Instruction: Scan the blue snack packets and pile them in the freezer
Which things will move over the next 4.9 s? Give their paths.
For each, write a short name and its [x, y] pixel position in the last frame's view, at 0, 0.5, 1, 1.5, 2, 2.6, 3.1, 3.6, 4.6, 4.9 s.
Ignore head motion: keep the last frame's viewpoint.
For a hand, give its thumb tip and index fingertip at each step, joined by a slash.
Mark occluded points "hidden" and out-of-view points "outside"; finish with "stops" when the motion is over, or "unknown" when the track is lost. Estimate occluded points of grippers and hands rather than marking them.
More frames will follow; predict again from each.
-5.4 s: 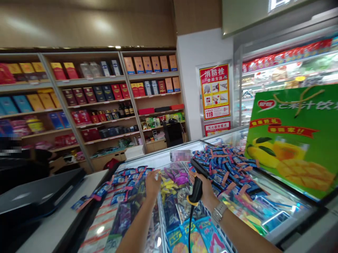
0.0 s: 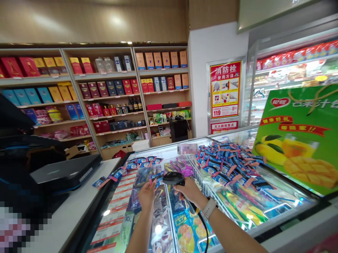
black and yellow barcode scanner: [175, 181] [219, 171] [218, 169] [161, 189] [155, 189] [180, 182] [181, 181] [176, 178] [219, 168] [216, 170]
blue snack packet: [158, 181] [181, 168] [200, 158] hidden hidden hidden hidden hidden hidden hidden
blue snack packet: [100, 182] [100, 182] [100, 182] [100, 182] [123, 177] [167, 175] [169, 176] [184, 169] [207, 157] hidden
right hand: [174, 188]/[177, 191] [216, 162]/[216, 163] [215, 164]/[215, 163] [159, 179]/[158, 181] [152, 180]/[151, 181] [175, 174]/[175, 177] [178, 172]/[178, 171] [177, 187]/[182, 190] [216, 160]/[216, 161] [214, 162]/[215, 164]

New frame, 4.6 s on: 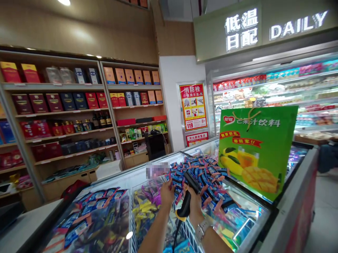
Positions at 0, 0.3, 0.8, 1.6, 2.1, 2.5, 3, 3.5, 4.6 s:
black and yellow barcode scanner: [188, 194] [185, 198] [135, 234] [138, 235] [126, 238] [145, 226] [193, 195] [180, 201] [119, 202]
blue snack packet: hidden hidden [99, 231] [119, 228] [107, 233] [120, 224] [181, 187] hidden hidden
left hand: [175, 185]/[174, 179] [150, 191]/[149, 185] [96, 238]/[101, 225] [116, 229]/[115, 232] [104, 233]/[105, 238] [121, 230]/[120, 229] [180, 190]/[178, 182] [155, 190]/[156, 185] [108, 204]/[111, 194]
right hand: [185, 185]/[186, 185] [182, 189]/[183, 190] [131, 220]/[132, 223] [134, 220]/[135, 221] outside [140, 229]/[141, 231] [190, 185]/[191, 186] [176, 190]/[177, 191] [117, 194]/[119, 195]

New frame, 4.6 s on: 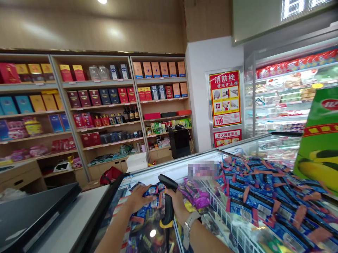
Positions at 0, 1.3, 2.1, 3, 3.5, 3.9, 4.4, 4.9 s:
black and yellow barcode scanner: [168, 198] [226, 248] outside [280, 218] [218, 247] outside outside outside
blue snack packet: hidden [194, 231] [179, 235] [239, 191] hidden hidden hidden hidden
blue snack packet: hidden hidden hidden hidden [158, 225] [185, 251] [191, 249] [165, 247]
right hand: [166, 189]/[166, 190] [221, 231]/[211, 229] outside [269, 203]/[266, 204] [211, 222]/[212, 227] [197, 241]/[193, 247] [213, 235]/[208, 233] outside

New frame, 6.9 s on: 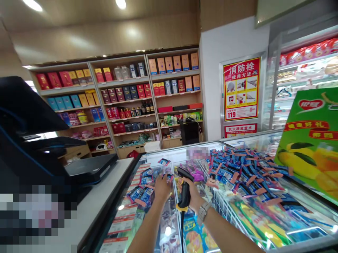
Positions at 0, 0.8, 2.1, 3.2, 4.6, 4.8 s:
black and yellow barcode scanner: [185, 188] [190, 188] [217, 180] [181, 188] [199, 180] [198, 183]
blue snack packet: [168, 178] [175, 179] [206, 174] hidden hidden hidden
blue snack packet: hidden hidden hidden [151, 179] [177, 175] [177, 176]
left hand: [167, 181]/[167, 174] [172, 181]/[170, 182] [207, 175]/[204, 176] [155, 180]/[156, 177] [173, 177]/[172, 179] [174, 177]/[173, 179]
right hand: [182, 176]/[182, 181] [186, 177]/[184, 178] [213, 169]/[211, 171] [175, 178]/[176, 180] [196, 185]/[197, 190] [196, 188]/[200, 195]

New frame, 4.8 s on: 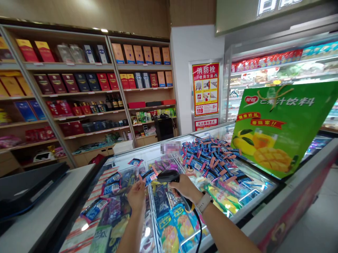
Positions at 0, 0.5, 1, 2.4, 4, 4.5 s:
black and yellow barcode scanner: [171, 179] [177, 176] [193, 165] [145, 201] [160, 182] [172, 174]
blue snack packet: [149, 176] [156, 176] [183, 158] hidden hidden hidden
blue snack packet: hidden hidden hidden [121, 196] [139, 176] [147, 173]
left hand: [146, 178]/[145, 180] [150, 178]/[149, 179] [179, 161]/[180, 159] [125, 191]/[123, 189] [138, 179]/[140, 182] [147, 177]/[145, 179]
right hand: [169, 185]/[173, 191] [172, 175]/[172, 178] [190, 157]/[188, 159] [137, 192]/[138, 194] [161, 191]/[164, 197] [168, 175]/[167, 178]

